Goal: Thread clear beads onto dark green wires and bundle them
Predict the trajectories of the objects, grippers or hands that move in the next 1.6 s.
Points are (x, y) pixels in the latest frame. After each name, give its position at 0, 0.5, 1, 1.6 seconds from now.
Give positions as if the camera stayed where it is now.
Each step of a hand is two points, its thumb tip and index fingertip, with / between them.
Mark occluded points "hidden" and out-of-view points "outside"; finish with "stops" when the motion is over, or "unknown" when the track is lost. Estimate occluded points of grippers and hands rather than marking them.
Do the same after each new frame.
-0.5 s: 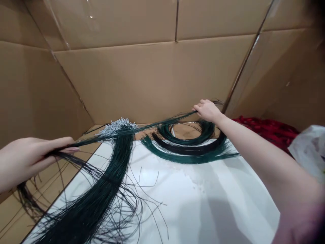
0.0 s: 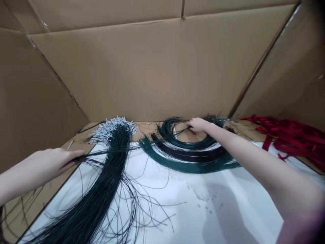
loose bunch of black wires: (84, 159) (78, 162) (70, 166) (67, 160)
right hand: (189, 129)/(187, 126) (171, 136)/(164, 131) (90, 197)/(102, 153) (96, 173)/(101, 181)

